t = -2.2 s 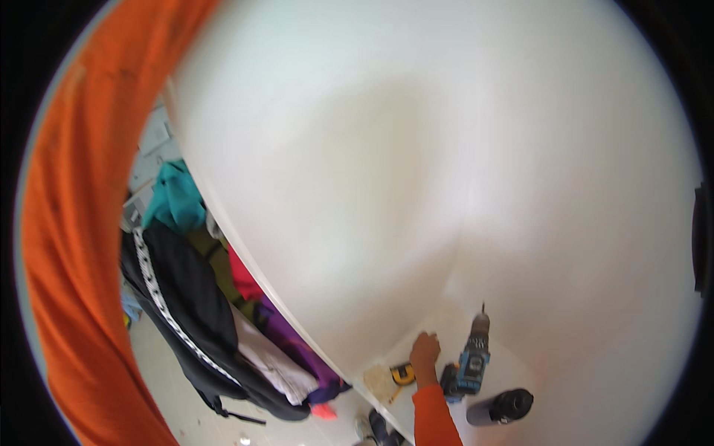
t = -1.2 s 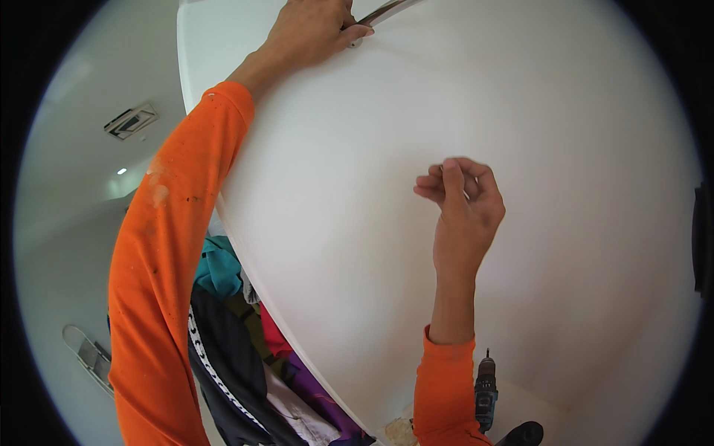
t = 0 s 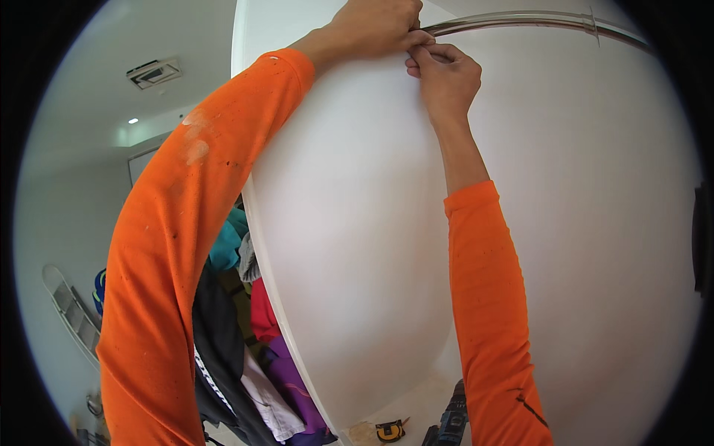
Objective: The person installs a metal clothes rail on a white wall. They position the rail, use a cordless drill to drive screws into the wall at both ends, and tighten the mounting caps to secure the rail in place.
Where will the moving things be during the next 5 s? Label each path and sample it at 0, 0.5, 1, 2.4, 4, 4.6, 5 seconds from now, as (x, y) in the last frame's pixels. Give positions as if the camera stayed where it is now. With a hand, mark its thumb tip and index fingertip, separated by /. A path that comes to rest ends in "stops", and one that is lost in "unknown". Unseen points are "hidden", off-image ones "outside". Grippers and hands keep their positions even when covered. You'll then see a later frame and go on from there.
chrome clothes rail: (524, 19) (530, 19) (533, 22) (533, 20) hidden (572, 22) (561, 8)
left hand: (426, 38)/(399, 27) (428, 39)/(399, 27) (427, 37)/(398, 29) (432, 38)/(403, 27) (431, 29)/(401, 18) (429, 41)/(401, 32) (450, 36)/(404, 30)
right hand: (415, 46)/(416, 52) (422, 48)/(416, 54) (416, 47)/(417, 57) (418, 49)/(421, 56) (479, 95)/(486, 103) (535, 2)/(533, 13) outside/(527, 4)

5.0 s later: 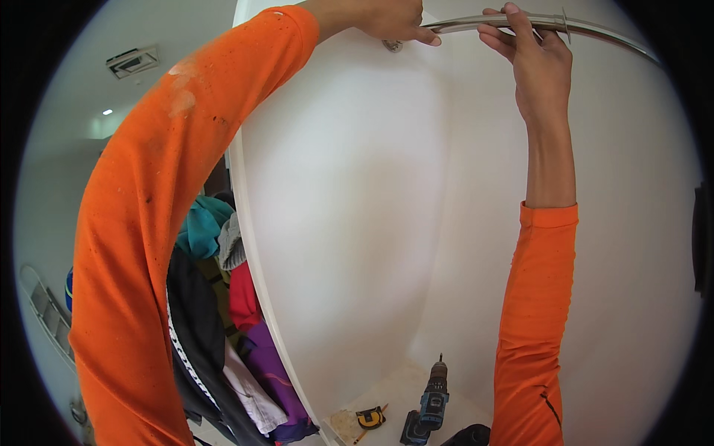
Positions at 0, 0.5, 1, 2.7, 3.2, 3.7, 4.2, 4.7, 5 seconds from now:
blue and black cordless drill: (432, 404) (432, 404) (432, 404) (432, 404) (432, 404) (427, 409) (471, 344) (491, 225) (466, 272)
chrome clothes rail: (538, 22) (533, 19) (538, 18) hidden hidden hidden (547, 56) (548, 64) (550, 70)
left hand: (431, 42)/(389, 33) (440, 39)/(405, 27) (445, 37)/(412, 36) (441, 34)/(413, 36) unknown
right hand: (512, 6)/(506, 17) (516, 4)/(506, 15) outside/(496, 11) (419, 215)/(420, 207) (374, 441)/(382, 436) (404, 422)/(432, 411) (440, 355)/(453, 349) (464, 230)/(471, 256) (451, 226)/(461, 240)

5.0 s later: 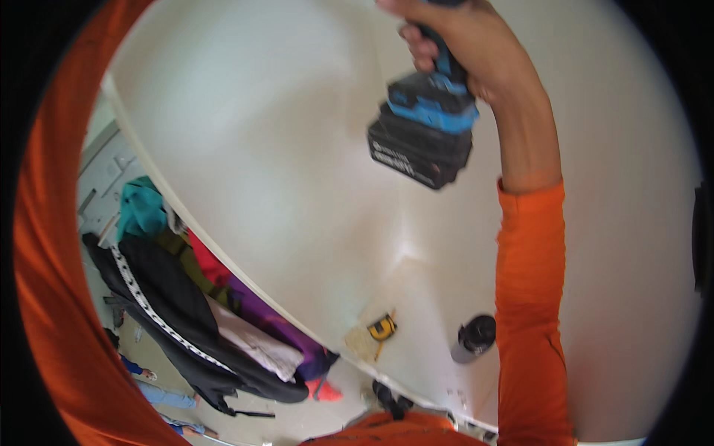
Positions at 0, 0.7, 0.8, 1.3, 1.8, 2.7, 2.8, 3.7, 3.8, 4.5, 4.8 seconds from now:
blue and black cordless drill: (433, 95) (396, 9) (393, 10) (399, 9) (398, 6) outside outside outside outside outside outside
right hand: (385, 12)/(405, 30) (348, 0)/(355, 1) (346, 0)/(355, 4) (353, 3)/(361, 6) (349, 7)/(361, 9) (340, 14)/(370, 23) (338, 12)/(368, 22) (338, 13)/(370, 24) (336, 12)/(368, 24) (337, 13)/(370, 24) (337, 16)/(362, 23)

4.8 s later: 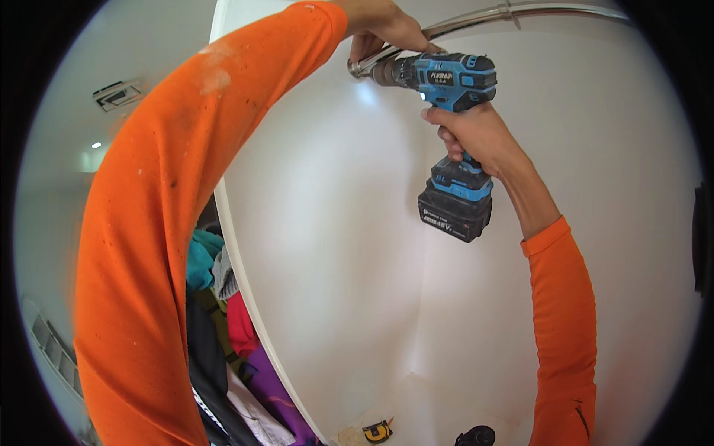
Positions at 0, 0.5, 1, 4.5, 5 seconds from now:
blue and black cordless drill: (456, 111) (457, 109) (462, 115) (482, 353) (482, 353)
chrome clothes rail: (489, 14) (489, 18) (502, 34) hidden hidden
left hand: (437, 53)/(403, 50) (446, 58)/(419, 45) (477, 67)/(428, 69) (428, 321)/(431, 343) (414, 343)/(416, 361)

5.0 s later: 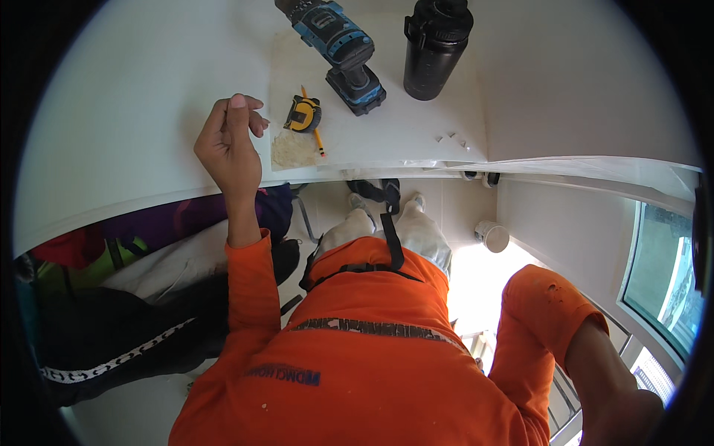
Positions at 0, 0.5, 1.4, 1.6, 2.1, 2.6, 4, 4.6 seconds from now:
left hand: (239, 95)/(258, 107) (339, 184)/(341, 191) (361, 159)/(363, 156) (340, 153)/(344, 150) (193, 73)/(218, 57) (451, 42)/outside (627, 336)/(678, 232) outside

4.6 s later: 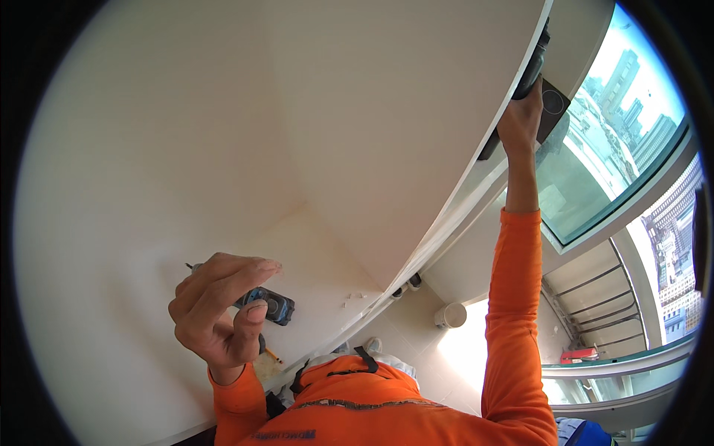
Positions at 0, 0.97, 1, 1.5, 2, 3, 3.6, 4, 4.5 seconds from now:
left hand: (265, 300)/(263, 263) (188, 118)/(196, 121) (193, 110)/(198, 115) outside unknown
right hand: (486, 71)/(517, 68) (351, 320)/(345, 312) (352, 320)/(346, 312) (352, 301)/(348, 294) (339, 286)/(336, 280) (327, 309)/(330, 306) (355, 310)/(357, 306) (403, 233)/(388, 224) (420, 213)/(398, 197)

